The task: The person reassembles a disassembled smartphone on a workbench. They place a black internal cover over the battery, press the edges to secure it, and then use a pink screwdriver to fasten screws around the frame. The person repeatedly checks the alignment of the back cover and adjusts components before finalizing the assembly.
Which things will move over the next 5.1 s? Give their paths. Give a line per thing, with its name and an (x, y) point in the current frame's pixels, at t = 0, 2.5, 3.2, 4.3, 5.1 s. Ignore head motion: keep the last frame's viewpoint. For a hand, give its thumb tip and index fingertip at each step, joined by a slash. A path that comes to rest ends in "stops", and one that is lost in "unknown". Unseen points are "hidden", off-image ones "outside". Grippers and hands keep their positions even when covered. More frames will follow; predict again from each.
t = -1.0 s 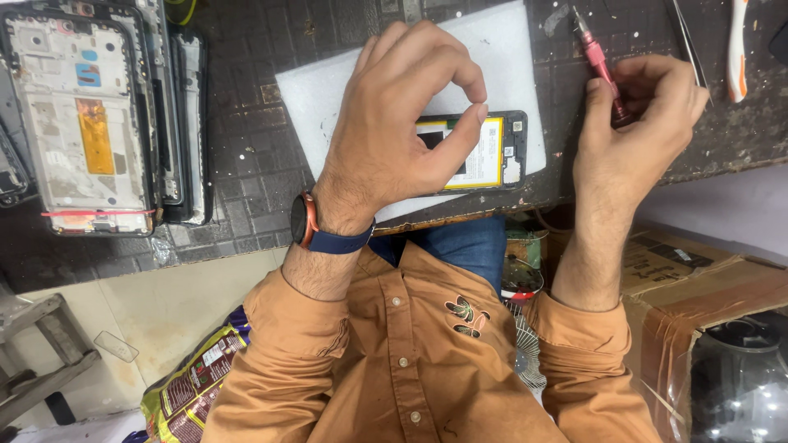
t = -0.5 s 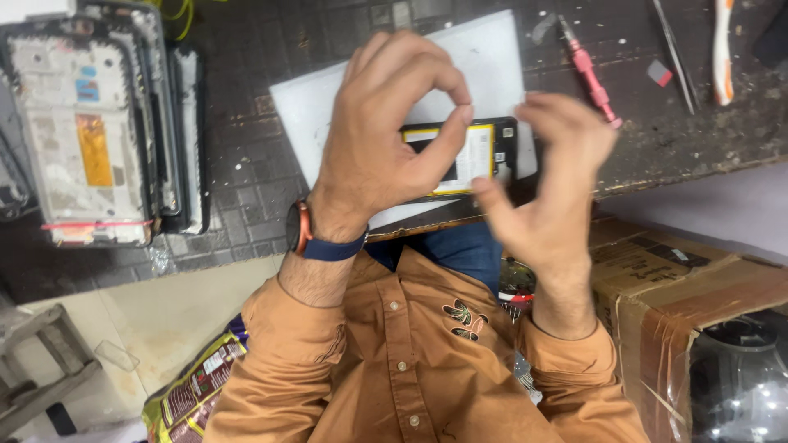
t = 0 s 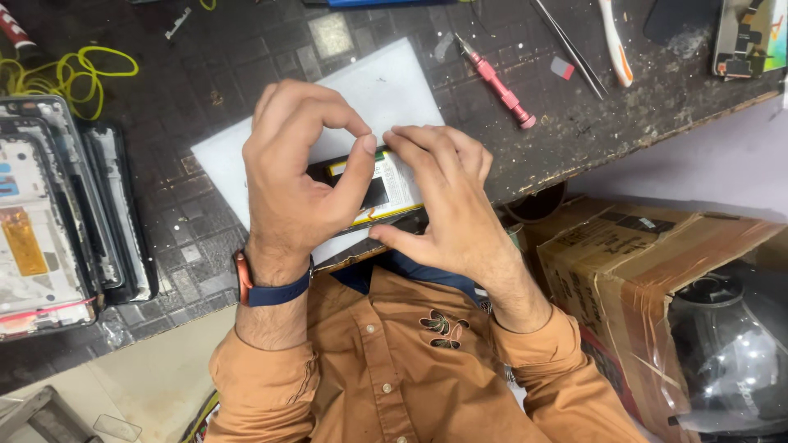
black smartphone with exposed battery: (363, 188) (368, 187) (368, 187) (368, 187) (392, 162)
left hand: (367, 138)/(351, 137) (310, 96)/(301, 111) (303, 89)/(293, 105) (288, 110)/(276, 115) (173, 156)/(147, 111)

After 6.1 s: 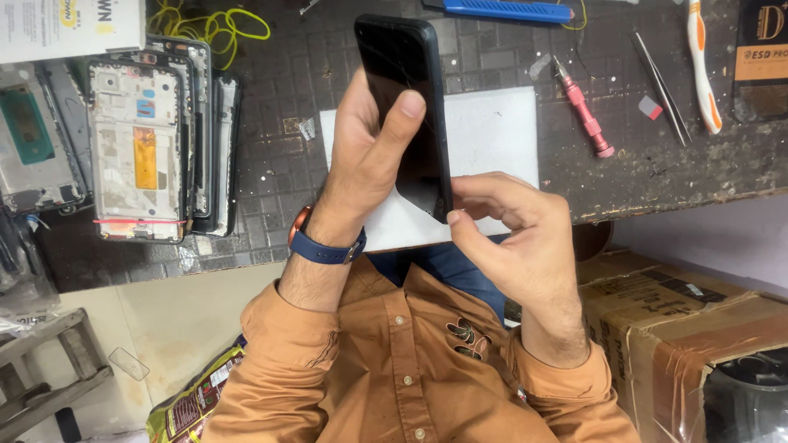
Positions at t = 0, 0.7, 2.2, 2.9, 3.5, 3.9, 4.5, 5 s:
black smartphone with exposed battery: (404, 117) (419, 120) (440, 138) (441, 146) (440, 149) (457, 149) (441, 121) (396, 147)
left hand: (412, 104)/(418, 70) (438, 121)/(428, 76) (464, 196)/(446, 93) (465, 207)/(440, 115) (466, 205)/(427, 104) (439, 194)/(408, 82) (383, 98)/(396, 60) (376, 70)/(422, 66)
right hand: (452, 216)/(448, 184) (445, 214)/(447, 200) (497, 123)/(495, 106) (507, 145)/(506, 139) (464, 182)/(479, 135) (465, 155)/(497, 134) (454, 193)/(510, 201) (428, 244)/(441, 227)

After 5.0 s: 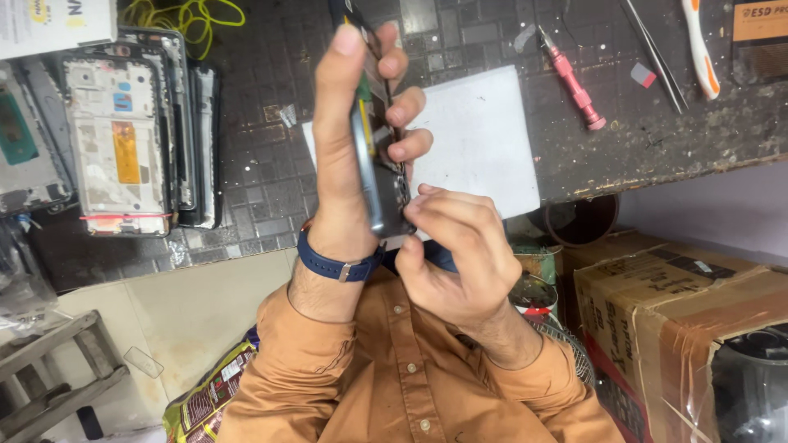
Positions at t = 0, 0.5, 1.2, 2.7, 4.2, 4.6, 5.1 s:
black smartphone with exposed battery: (376, 129) (399, 114) (400, 115) (410, 118) stops
left hand: (337, 45)/(392, 43) (400, 67)/(393, 53) (416, 79)/(389, 40) (458, 122)/(387, 23) (455, 125)/(391, 20) (466, 144)/(391, 28) (467, 150)/(389, 30)
right hand: (408, 225)/(418, 205) (428, 208)/(437, 192) (435, 205)/(445, 187) (444, 197)/(442, 173) (451, 82)/(449, 29) (443, 71)/(429, 35) (443, 81)/(433, 61)

